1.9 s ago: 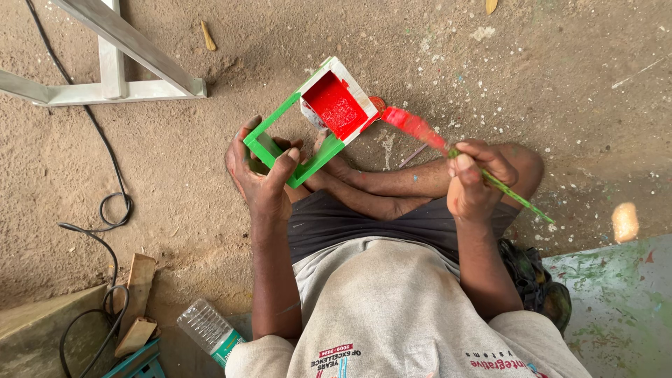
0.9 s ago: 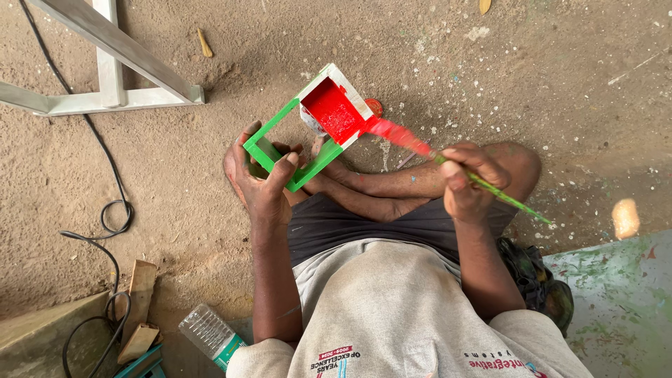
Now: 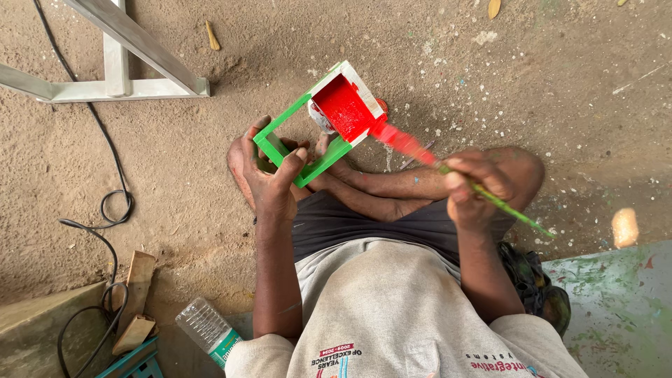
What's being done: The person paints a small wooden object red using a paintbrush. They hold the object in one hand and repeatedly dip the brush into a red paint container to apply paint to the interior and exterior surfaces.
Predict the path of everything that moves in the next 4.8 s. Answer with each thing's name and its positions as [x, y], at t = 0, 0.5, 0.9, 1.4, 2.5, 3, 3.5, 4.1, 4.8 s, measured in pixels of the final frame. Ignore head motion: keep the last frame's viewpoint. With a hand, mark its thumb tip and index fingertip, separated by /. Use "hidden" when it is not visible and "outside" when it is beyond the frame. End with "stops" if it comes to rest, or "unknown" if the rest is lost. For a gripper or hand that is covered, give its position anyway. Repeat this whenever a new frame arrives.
green-handled paintbrush: [458, 176] [451, 182] [453, 179] [452, 186] [448, 185] [448, 187] [448, 190] [467, 172] [479, 178]
right hand: [453, 180]/[453, 165] [441, 181]/[444, 169] [444, 183]/[446, 170] [442, 187]/[444, 173] [435, 187]/[437, 173] [434, 186]/[435, 176] [434, 188]/[436, 179] [456, 171]/[457, 159] [465, 176]/[466, 165]

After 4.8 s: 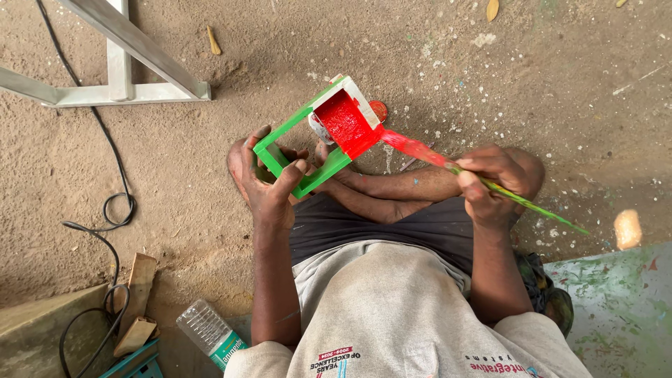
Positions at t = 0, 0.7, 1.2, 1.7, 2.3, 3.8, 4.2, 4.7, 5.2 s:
green and red wooden holder: [319, 135] [321, 141] [320, 140] [319, 142] [320, 143] [325, 149] [327, 149] [329, 150] [315, 145]
green-handled paintbrush: [478, 178] [482, 177] [479, 175] [479, 178] [472, 165] [469, 168] [467, 166] [473, 178] [484, 168]
left hand: [297, 165]/[267, 128] [299, 168]/[271, 132] [299, 169]/[269, 131] [298, 170]/[266, 132] [298, 170]/[265, 132] [307, 176]/[271, 137] [306, 175]/[271, 137] [309, 177]/[275, 136] [295, 174]/[258, 135]
right hand: [463, 177]/[465, 166] [468, 177]/[466, 159] [464, 172]/[464, 159] [458, 172]/[459, 158] [454, 159]/[458, 149] [445, 160]/[448, 150] [445, 158]/[451, 148] [448, 170]/[454, 156] [472, 165]/[471, 150]

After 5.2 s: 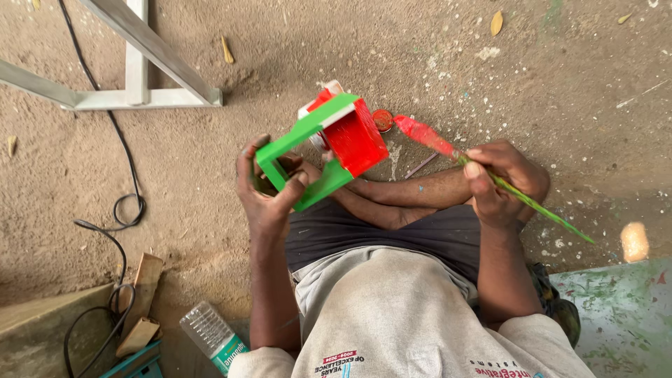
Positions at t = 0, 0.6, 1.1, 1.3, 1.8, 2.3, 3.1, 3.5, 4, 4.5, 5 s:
green and red wooden holder: [322, 149] [281, 144] [282, 147] [284, 147] [287, 146] [293, 147] [329, 163] stops
green-handled paintbrush: [488, 174] [406, 146] [393, 144] [394, 145] [411, 151] [434, 153] [436, 190] [432, 192] [442, 191] [438, 198] [440, 197]
left hand: [302, 177]/[268, 139] [266, 174]/[220, 142] [269, 173]/[227, 141] [271, 173]/[228, 141] [272, 172]/[229, 137] [277, 174]/[236, 136] [311, 191]/[277, 148] stops
right hand: [476, 171]/[475, 156] [383, 136]/[385, 134] [367, 134]/[372, 131] [368, 135]/[373, 134] [385, 138]/[389, 137] [412, 138]/[413, 135] [426, 194]/[430, 179] [422, 197]/[426, 182] [431, 195]/[435, 180] [433, 203]/[434, 185] [426, 196]/[430, 181]

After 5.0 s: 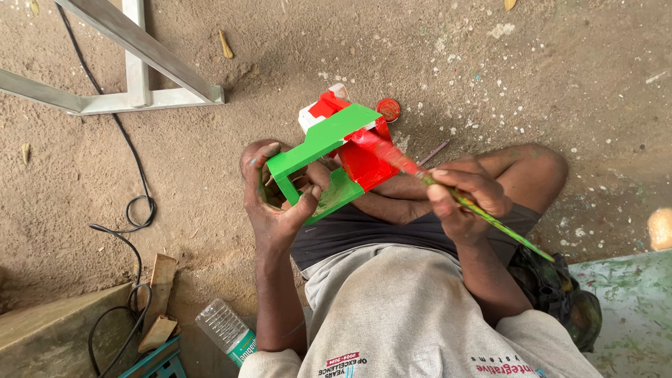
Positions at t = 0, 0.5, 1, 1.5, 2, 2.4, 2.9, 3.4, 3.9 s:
green-handled paintbrush: [449, 192] [437, 208] [446, 210] [441, 214] [439, 200] [435, 192] [433, 192] [434, 200] [439, 206]
right hand: [435, 192]/[439, 175] [423, 209]/[430, 195] [427, 202]/[436, 193] [420, 214]/[429, 199] [430, 204]/[437, 186] [428, 195]/[431, 181] [424, 193]/[428, 181] [425, 202]/[429, 190] [431, 209]/[434, 193]

